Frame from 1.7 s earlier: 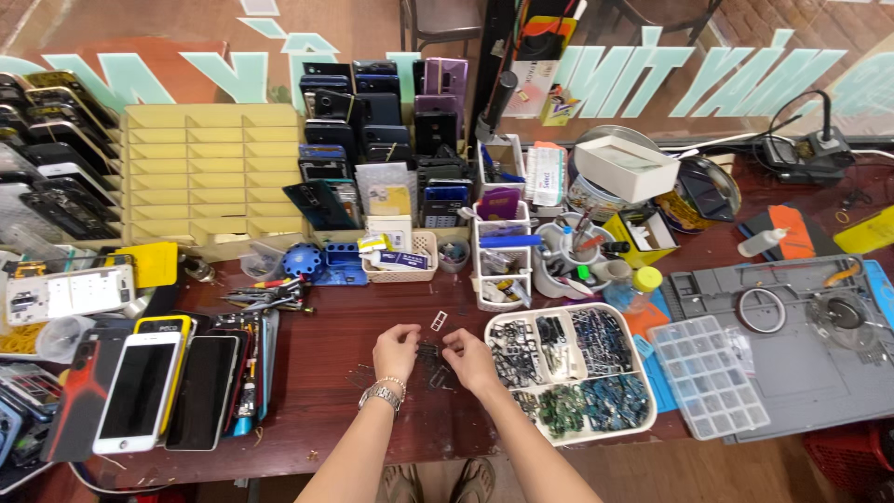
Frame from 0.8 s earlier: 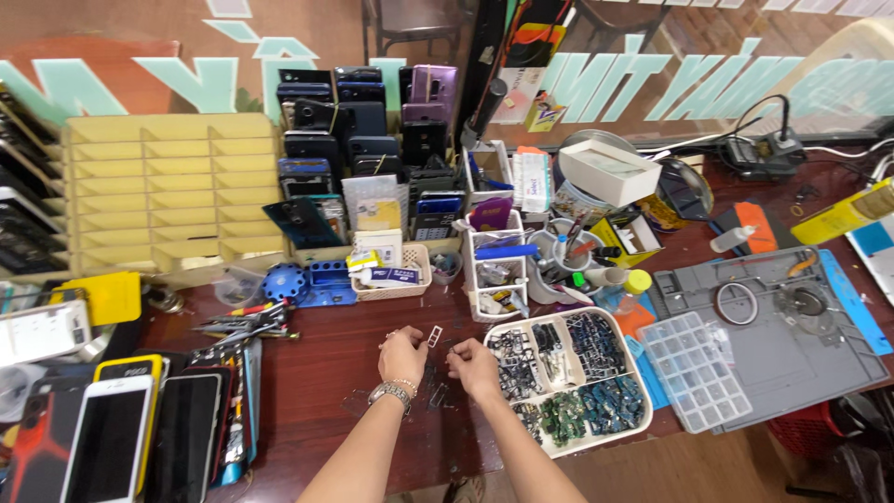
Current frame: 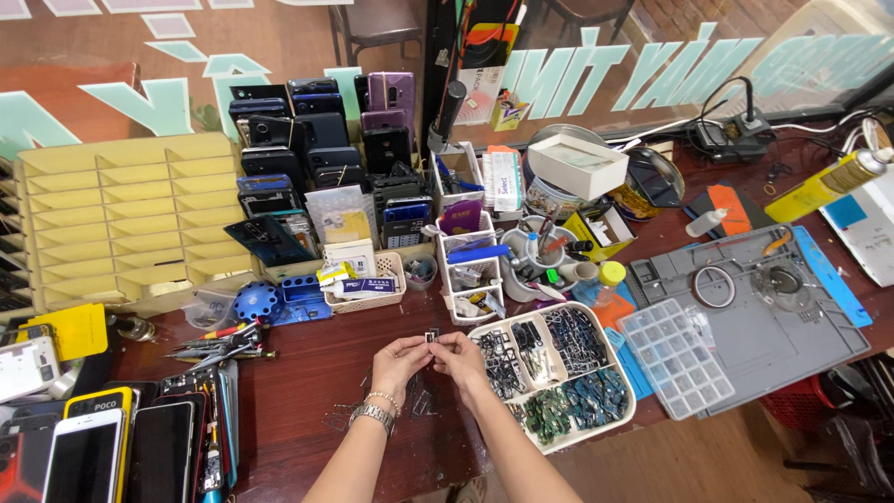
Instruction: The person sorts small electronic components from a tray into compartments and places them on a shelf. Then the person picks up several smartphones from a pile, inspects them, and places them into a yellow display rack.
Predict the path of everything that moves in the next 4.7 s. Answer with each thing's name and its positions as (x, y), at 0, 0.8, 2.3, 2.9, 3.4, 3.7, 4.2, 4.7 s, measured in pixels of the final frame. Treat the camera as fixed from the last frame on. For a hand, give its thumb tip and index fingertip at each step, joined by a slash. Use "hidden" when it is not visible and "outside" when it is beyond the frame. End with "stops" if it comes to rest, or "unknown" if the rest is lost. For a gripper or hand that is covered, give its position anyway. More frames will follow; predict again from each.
white SIM card tray: (432, 337) (530, 349) hidden hidden hidden hidden hidden hidden
small dark SIM card tray: hidden hidden hidden hidden hidden hidden (434, 380) (468, 358)
left hand: (424, 347)/(424, 341) (510, 347)/(507, 341) (487, 345)/(489, 341) (399, 376)/(399, 372) (409, 403)/(404, 396) (424, 390)/(419, 372) (430, 384)/(427, 375) (462, 359)/(463, 357)
right hand: (433, 346)/(437, 344) (525, 344)/(521, 339) (501, 343)/(500, 337) (433, 385)/(434, 376) (429, 400)/(440, 382) (440, 387)/(450, 377) (446, 382)/(450, 380) (469, 372)/(470, 367)

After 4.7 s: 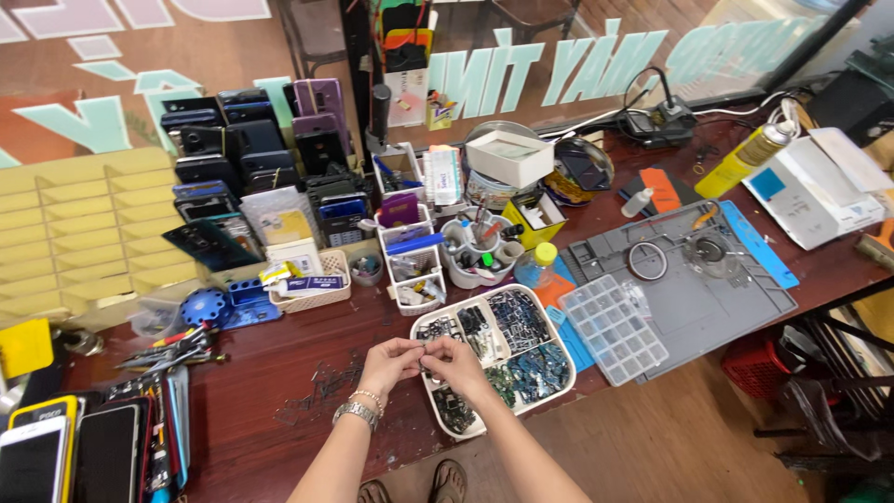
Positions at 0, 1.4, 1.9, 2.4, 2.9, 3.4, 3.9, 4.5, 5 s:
silver-edged SIM card tray: (371, 390) (371, 390) (371, 390) (371, 390) (379, 365) (386, 340) (410, 321) (493, 327) hidden
left hand: (419, 349)/(420, 347) (481, 337)/(488, 330) (397, 353)/(400, 346) (357, 388)/(354, 386) (374, 389)/(367, 381) (383, 335)/(381, 333) (411, 324)/(410, 319) (483, 325)/(480, 322) (483, 326)/(486, 322)
right hand: (423, 360)/(425, 356) (490, 336)/(495, 334) (417, 360)/(421, 354) (399, 383)/(406, 363) (401, 383)/(405, 371) (392, 338)/(396, 342) (417, 332)/(417, 326) (498, 330)/(499, 329) (507, 316)/(511, 308)

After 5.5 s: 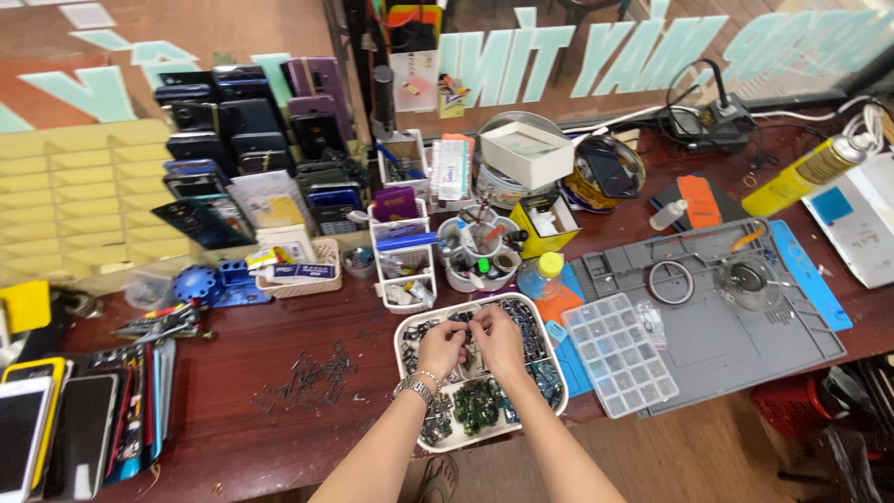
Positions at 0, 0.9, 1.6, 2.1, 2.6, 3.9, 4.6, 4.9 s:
small black SIM card tray: hidden hidden (286, 386) (307, 351) (357, 342) (508, 325) hidden hidden
left hand: (463, 332)/(467, 329) (292, 372)/(287, 369) (285, 400)/(270, 394) (297, 351)/(298, 344) (351, 334)/(353, 332) (498, 338)/(501, 325) (361, 340)/(361, 336) (315, 353)/(309, 351)
right hand: (473, 324)/(479, 321) (334, 372)/(339, 366) (297, 391)/(299, 378) (311, 352)/(316, 350) (358, 348)/(361, 344) (517, 322)/(524, 314) (388, 346)/(392, 338) (360, 355)/(367, 347)

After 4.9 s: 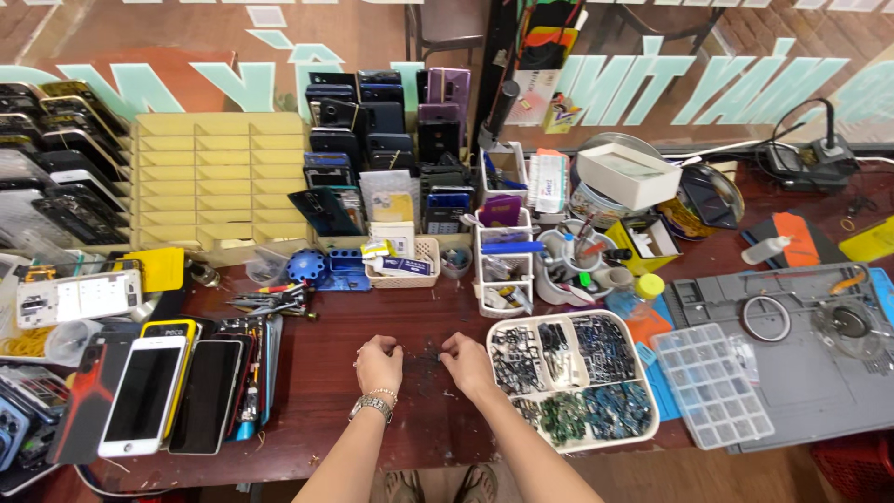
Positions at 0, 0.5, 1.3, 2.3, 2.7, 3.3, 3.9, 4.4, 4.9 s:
small black SIM card tray: hidden hidden (454, 330) (588, 339) hidden hidden hidden hidden hidden
small black SIM card tray: hidden hidden hidden hidden hidden hidden hidden (473, 333) (497, 328)
left hand: (398, 347)/(392, 345) (406, 355)/(394, 347) (445, 330)/(446, 325) (567, 348)/(570, 344) (492, 331)/(492, 330) (426, 340)/(424, 336) (469, 320)/(453, 317) (465, 332)/(457, 330) (494, 338)/(492, 332)
right hand: (442, 355)/(448, 348) (435, 353)/(447, 348) (455, 336)/(457, 336) (592, 342)/(606, 336) (518, 336)/(522, 335) (465, 342)/(472, 326) (481, 338)/(486, 336) (480, 336)/(483, 334) (502, 337)/(501, 335)

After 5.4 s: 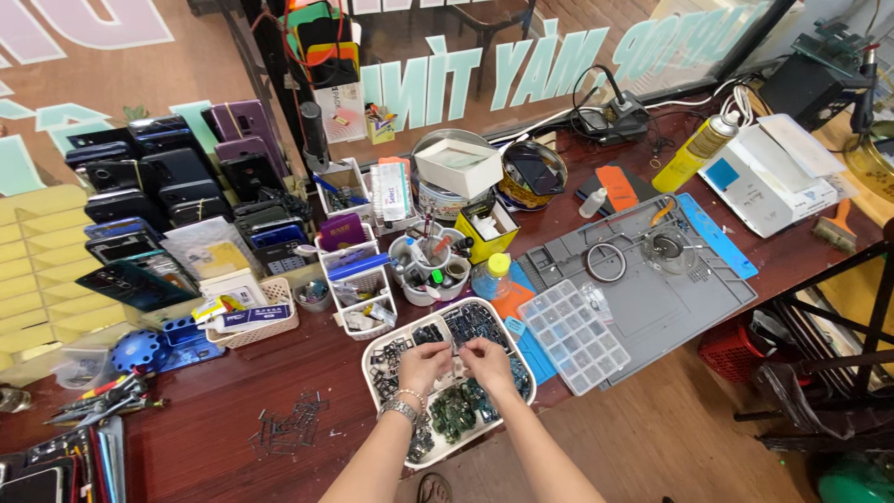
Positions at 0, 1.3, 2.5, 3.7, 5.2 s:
left hand: (446, 351)/(449, 346) (295, 389)/(297, 383) (305, 399)/(299, 396) (318, 378)/(310, 377) (380, 352)/(381, 347)
right hand: (462, 349)/(461, 352) (336, 400)/(338, 388) (346, 386)/(345, 381) (340, 379)/(343, 377) (395, 365)/(396, 355)

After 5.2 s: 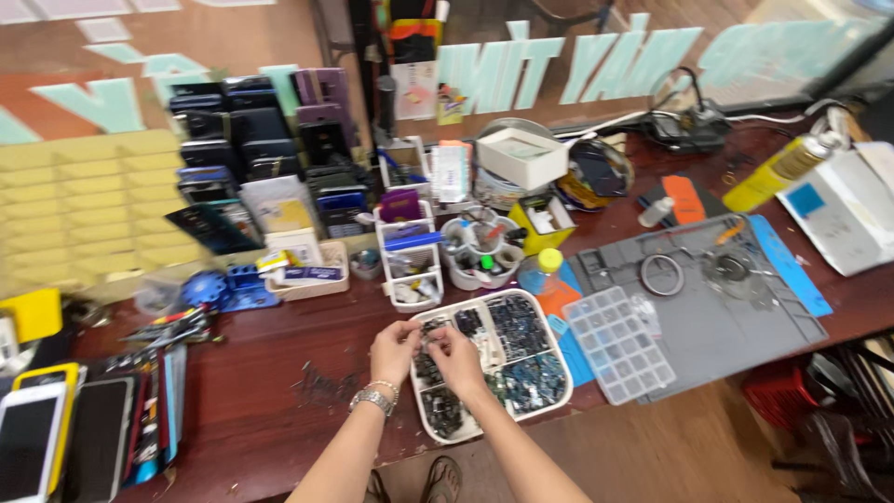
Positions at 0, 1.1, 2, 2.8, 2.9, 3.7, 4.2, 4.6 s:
small black SIM card tray: hidden (362, 374) (451, 338) (518, 337) (519, 338) hidden hidden hidden
left hand: (417, 331)/(418, 326) (356, 380)/(348, 374) (444, 332)/(445, 328) (511, 352)/(509, 333) (510, 350)/(509, 332) (381, 341)/(384, 336) (327, 393)/(324, 379) (339, 395)/(338, 384)
right hand: (430, 346)/(433, 336) (368, 371)/(373, 367) (454, 342)/(454, 339) (529, 339)/(534, 322) (529, 340)/(535, 318) (394, 356)/(399, 348) (355, 397)/(350, 377) (362, 398)/(365, 383)

